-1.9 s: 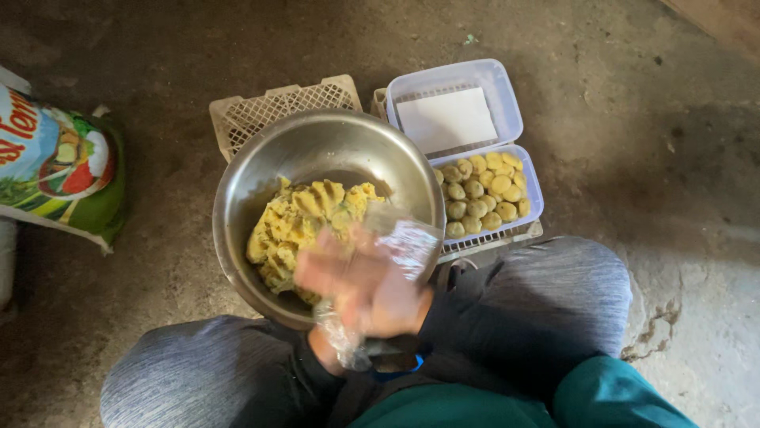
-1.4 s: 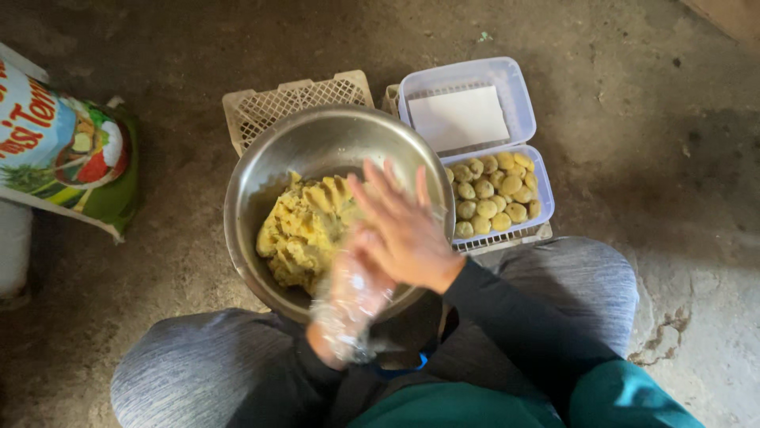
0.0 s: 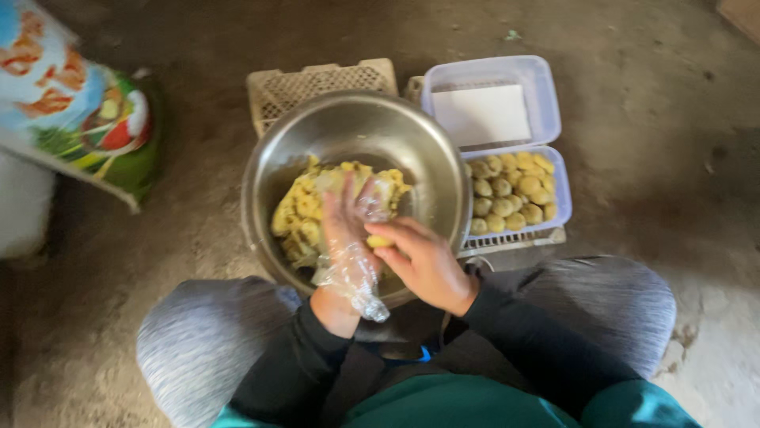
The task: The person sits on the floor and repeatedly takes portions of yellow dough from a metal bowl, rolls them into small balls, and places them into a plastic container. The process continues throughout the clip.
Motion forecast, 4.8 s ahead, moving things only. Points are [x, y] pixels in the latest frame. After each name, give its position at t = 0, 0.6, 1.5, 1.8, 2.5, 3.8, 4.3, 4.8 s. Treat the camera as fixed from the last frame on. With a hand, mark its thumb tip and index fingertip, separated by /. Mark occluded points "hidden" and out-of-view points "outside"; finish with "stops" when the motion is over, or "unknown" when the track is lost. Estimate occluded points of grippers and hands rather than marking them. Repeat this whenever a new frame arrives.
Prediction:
small yellow dough ball: hidden hidden hidden [407, 221] [411, 206] [412, 237] [413, 241] [413, 246]
left hand: [328, 192]/[354, 171] [334, 189]/[348, 176] [365, 190]/[369, 184] [392, 210]/[400, 200] [394, 208]/[393, 202] [350, 197]/[364, 182] [352, 199]/[372, 192] [365, 213]/[395, 219]
right hand: [388, 247]/[382, 223] [478, 181]/[483, 172] [417, 255]/[417, 252] [410, 223]/[407, 214] [416, 212]/[406, 191] [413, 199]/[404, 240] [419, 208]/[423, 248] [415, 218]/[402, 238]

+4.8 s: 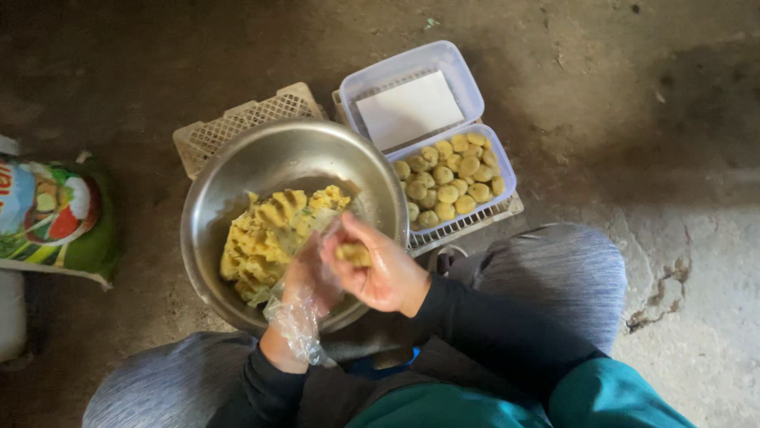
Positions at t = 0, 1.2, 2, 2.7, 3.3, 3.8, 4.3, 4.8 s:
small yellow dough ball: [353, 254] hidden [325, 267] [414, 149] hidden hidden hidden hidden
left hand: [311, 232]/[343, 230] [290, 269]/[301, 217] [266, 229]/[313, 190] [256, 234]/[284, 210] [282, 220]/[302, 211] [297, 216]/[308, 209] [342, 228]/[348, 216] [338, 229]/[336, 221]
right hand: [350, 227]/[338, 250] [280, 318]/[240, 281] [329, 256]/[307, 233] [408, 153]/[409, 138] [368, 183]/[359, 179] [371, 253]/[372, 253] [352, 239]/[344, 228] [333, 248]/[321, 219]

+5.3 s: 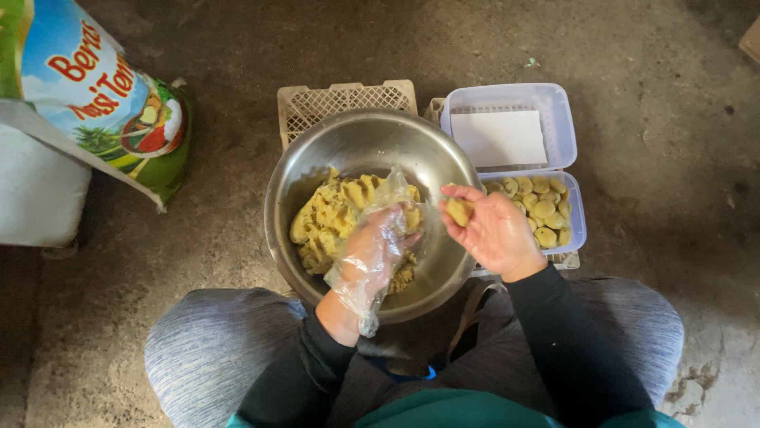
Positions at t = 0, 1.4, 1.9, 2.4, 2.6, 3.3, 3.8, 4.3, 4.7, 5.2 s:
small yellow dough ball: [458, 212] [434, 251] hidden hidden hidden [385, 259] [493, 223] hidden hidden hidden
left hand: [393, 212]/[404, 211] [388, 234]/[410, 223] [362, 241]/[378, 196] [359, 280]/[358, 240] [366, 265]/[391, 211] [339, 197]/[373, 179] [328, 200]/[358, 185] [355, 204]/[368, 197] [358, 201]/[372, 198] [410, 229]/[410, 216]
right hand: [476, 194]/[450, 197] [437, 216]/[427, 239] [376, 269]/[366, 209] [371, 269]/[361, 220] [360, 309]/[349, 258] [385, 273]/[383, 246] [486, 226]/[491, 216] [420, 241]/[421, 224] [411, 267]/[413, 268] [423, 235]/[417, 211]

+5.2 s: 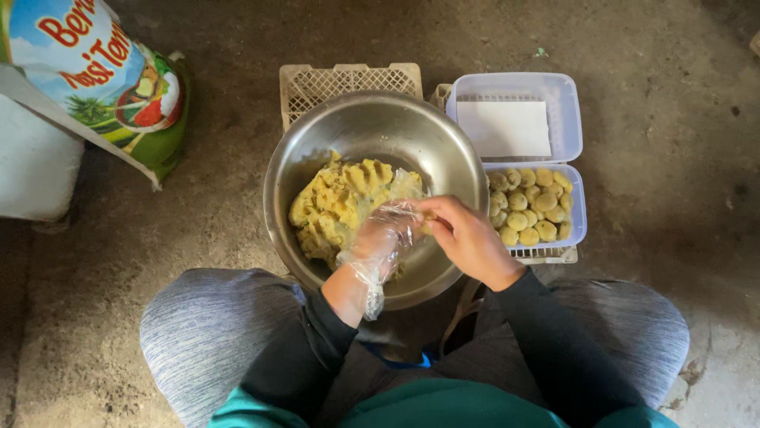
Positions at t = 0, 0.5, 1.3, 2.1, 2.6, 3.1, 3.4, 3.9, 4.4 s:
small yellow dough ball: [427, 218] [435, 213] [489, 214] hidden hidden hidden [407, 255] [402, 252] [488, 198]
left hand: [415, 221]/[415, 208] [414, 214]/[414, 210] [395, 199]/[396, 173] [382, 204]/[421, 192] [381, 251]/[378, 208] [375, 256]/[388, 200] [367, 192]/[428, 175] [376, 193]/[387, 176] [375, 192]/[389, 188]
right hand: [429, 227]/[424, 203] [429, 222]/[420, 202] [515, 165]/[489, 207] [413, 247]/[408, 233] [373, 275]/[367, 212] [378, 278]/[363, 231] [433, 228]/[410, 197] [401, 266]/[394, 240] [486, 201]/[491, 192]

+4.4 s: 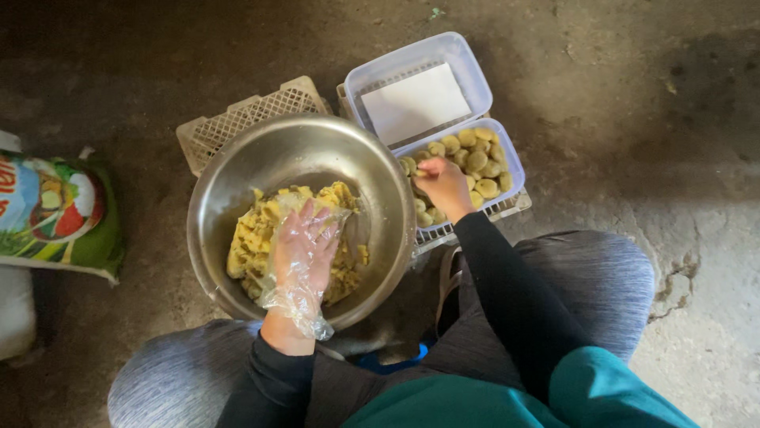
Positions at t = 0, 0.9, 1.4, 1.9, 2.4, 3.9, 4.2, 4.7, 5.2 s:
small yellow dough ball: hidden hidden hidden [346, 239] [344, 227] [376, 199] [392, 207] hidden hidden
left hand: [291, 213]/[312, 201] [316, 216]/[319, 207] [312, 203]/[310, 195] [332, 225]/[333, 211] [338, 221]/[336, 214] [285, 222]/[298, 194] [299, 229]/[311, 204] [282, 256]/[299, 202] [288, 265]/[288, 230]
right hand: [420, 178]/[422, 167] [350, 202]/[334, 191] [367, 275]/[370, 271] [341, 236]/[341, 225] [340, 237]/[329, 210] [381, 167]/[361, 184] [394, 157]/[383, 199] [303, 247]/[278, 209] [299, 273]/[275, 236]

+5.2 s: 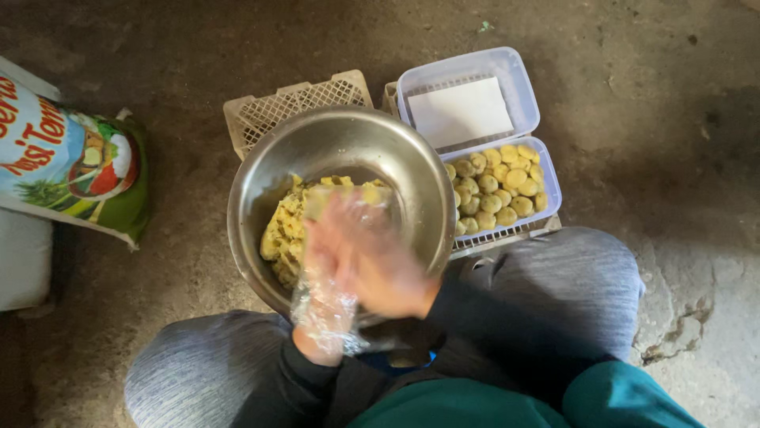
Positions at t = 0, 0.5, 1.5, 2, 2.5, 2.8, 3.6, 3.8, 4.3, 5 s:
small yellow dough ball: hidden hidden [344, 248] [453, 148] hidden hidden hidden hidden hidden hidden
small yellow dough portion: hidden hidden hidden hidden hidden hidden [391, 218] [387, 217] [391, 213] [426, 196]
left hand: [324, 254]/[327, 219] [329, 273]/[320, 234] [292, 199]/[327, 163] [328, 207]/[339, 192] [325, 203]/[331, 189] [338, 207]/[331, 190] [373, 212]/[380, 197] [376, 212]/[381, 199] [374, 214]/[375, 208] [371, 216]/[370, 207]
right hand: [339, 263]/[322, 222] [333, 265]/[300, 231] [349, 260]/[340, 230] [447, 162]/[447, 141] [460, 155]/[461, 146] [381, 199]/[366, 187] [395, 216]/[393, 209] [383, 237]/[378, 206] [396, 217]/[390, 196] [404, 204]/[399, 198]

